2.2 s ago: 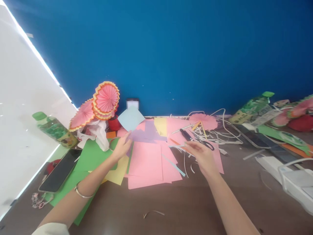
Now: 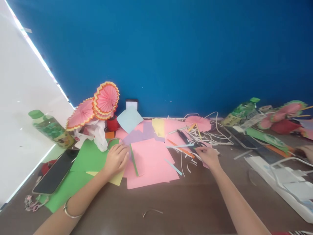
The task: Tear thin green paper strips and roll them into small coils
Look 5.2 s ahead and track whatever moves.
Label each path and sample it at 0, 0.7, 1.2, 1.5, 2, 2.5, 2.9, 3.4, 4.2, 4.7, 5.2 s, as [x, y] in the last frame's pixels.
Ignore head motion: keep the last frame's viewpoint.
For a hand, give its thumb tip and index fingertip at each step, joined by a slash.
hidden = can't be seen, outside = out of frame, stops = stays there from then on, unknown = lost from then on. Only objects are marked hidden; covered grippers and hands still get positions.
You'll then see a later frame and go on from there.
thin green paper strip: hidden hidden hidden hidden hidden [144, 152] [143, 152] [139, 160] [136, 158] [140, 156] [135, 160]
left hand: [127, 153]/[131, 149] [115, 147]/[117, 145] [128, 155]/[132, 154] [120, 150]/[125, 149] [129, 154]/[133, 153] [142, 164]/[143, 168] [138, 163]/[141, 165] [139, 165]/[142, 166] [138, 166]/[140, 168] [126, 163]/[125, 164] [126, 166]/[126, 165]
right hand: [196, 148]/[197, 150] [162, 160]/[157, 156] [168, 147]/[162, 145] [171, 135]/[167, 136] [169, 131]/[165, 129] [148, 162]/[143, 159] [147, 164]/[142, 160] [146, 165]/[140, 162] [150, 158]/[147, 157] [175, 143]/[173, 142] [170, 146]/[178, 134]

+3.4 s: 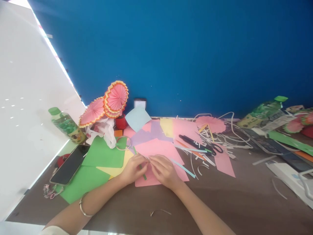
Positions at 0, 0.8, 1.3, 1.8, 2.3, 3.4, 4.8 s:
pink paper sheet with green edge: [154, 159] [154, 159] [154, 159] [154, 159] [154, 159] [163, 167] [162, 166]
thin green paper strip: [147, 159] [144, 157] [149, 155] [144, 158] [175, 170] [154, 154] [158, 158]
left hand: [147, 164]/[150, 165] [147, 165]/[148, 167] [134, 161]/[133, 162] [134, 164]/[134, 163] [149, 162]/[152, 165] [158, 177]/[160, 161] [157, 179]/[157, 161]
right hand: [154, 164]/[148, 161] [159, 157]/[155, 157] [185, 144]/[182, 143] [180, 146]/[189, 135] [178, 152]/[176, 152] [155, 153]/[157, 155] [146, 152]/[147, 154]

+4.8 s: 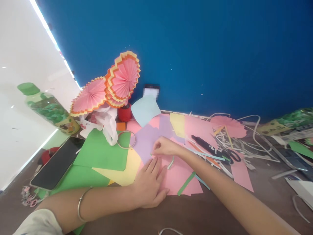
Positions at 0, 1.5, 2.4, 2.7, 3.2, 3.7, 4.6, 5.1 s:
pink paper sheet with green edge: [174, 175] [173, 175] [173, 175] [173, 175] [174, 174] [171, 165] [172, 166] [173, 169]
thin green paper strip: [169, 163] [168, 163] [167, 164] [168, 163] [160, 151] [159, 152] [159, 152] [158, 156]
left hand: [167, 190]/[167, 166] [166, 190]/[165, 167] [166, 188]/[166, 167] [167, 188]/[166, 166] [166, 188]/[166, 167] [166, 189]/[165, 167] [165, 194]/[161, 167] [167, 200]/[162, 173]
right hand: [154, 153]/[154, 156] [153, 153]/[154, 155] [154, 153]/[153, 155] [153, 154]/[154, 157] [166, 150]/[164, 147] [166, 147]/[167, 145] [161, 149]/[161, 150] [163, 149]/[162, 151]

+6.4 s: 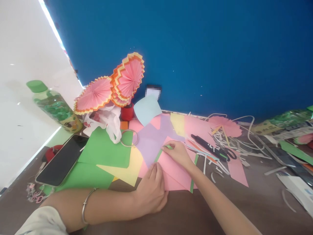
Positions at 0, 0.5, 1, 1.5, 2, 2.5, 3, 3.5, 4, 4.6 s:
pink paper sheet with green edge: [175, 166] [176, 166] [176, 166] [176, 166] [176, 166] [176, 166] [176, 166] [173, 172] [171, 176] [169, 175]
thin green paper strip: [159, 153] [161, 151] [162, 150] [162, 150] [162, 150] [161, 151] [161, 152] [156, 168] [153, 167] [149, 171]
left hand: [167, 191]/[162, 170] [166, 180]/[163, 158] [166, 178]/[162, 158] [166, 178]/[162, 158] [166, 180]/[162, 160] [166, 181]/[163, 162] [166, 180]/[163, 164] [163, 153]/[161, 145] [162, 152]/[164, 151] [160, 153]/[165, 150]
right hand: [164, 147]/[163, 150] [165, 146]/[164, 145] [166, 141]/[167, 142] [166, 141]/[166, 143] [168, 141]/[168, 143] [165, 141]/[165, 144] [165, 142]/[165, 144] [163, 151]/[161, 145] [166, 145]/[165, 147] [171, 155]/[165, 155]

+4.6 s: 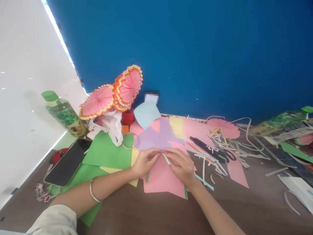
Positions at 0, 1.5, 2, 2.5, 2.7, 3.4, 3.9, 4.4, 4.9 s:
pink paper sheet with green edge: [167, 175] [172, 180] [172, 181] [172, 181] [172, 181] [172, 182] [171, 181] stops
thin green paper strip: [149, 172] [155, 175] [155, 177] [154, 177] [154, 177] [155, 177] [154, 178] stops
left hand: [159, 155]/[163, 151] [161, 159]/[165, 158] [161, 160]/[165, 158] stops
right hand: [169, 156]/[164, 156] [164, 159]/[163, 160] [167, 160]/[164, 161] [166, 161]/[162, 158] [166, 162]/[162, 156] [165, 160]/[165, 161] [165, 161]/[165, 162] [166, 161]/[165, 163] [168, 163]/[166, 164]

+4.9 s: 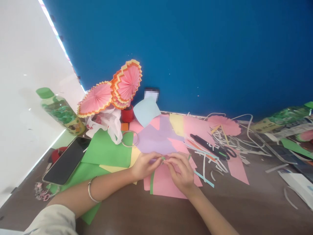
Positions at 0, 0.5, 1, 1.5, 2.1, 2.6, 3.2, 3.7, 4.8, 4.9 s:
pink paper sheet with green edge: [170, 178] [170, 179] [170, 179] [169, 178] [170, 181] [167, 181] [162, 184] [159, 187] [163, 181] [164, 180]
thin green paper strip: [153, 176] [153, 176] [152, 177] [151, 176] [150, 183] [147, 183] [141, 178] [137, 178] [142, 172] [142, 172]
left hand: [161, 160]/[164, 157] [160, 158]/[164, 155] [159, 157]/[164, 157] [160, 158]/[165, 158] [161, 159]/[166, 157] [159, 157]/[163, 158] [160, 153]/[162, 156] [161, 151]/[160, 155] [159, 148]/[159, 148] [159, 149]/[160, 149]
right hand: [168, 161]/[166, 162] [169, 164]/[163, 162] [168, 163]/[163, 161] [166, 161]/[165, 154] [171, 157]/[167, 157] [170, 156]/[165, 156] [167, 153]/[163, 155] [164, 151]/[162, 154] [220, 157]/[221, 155] [235, 159]/[235, 158]

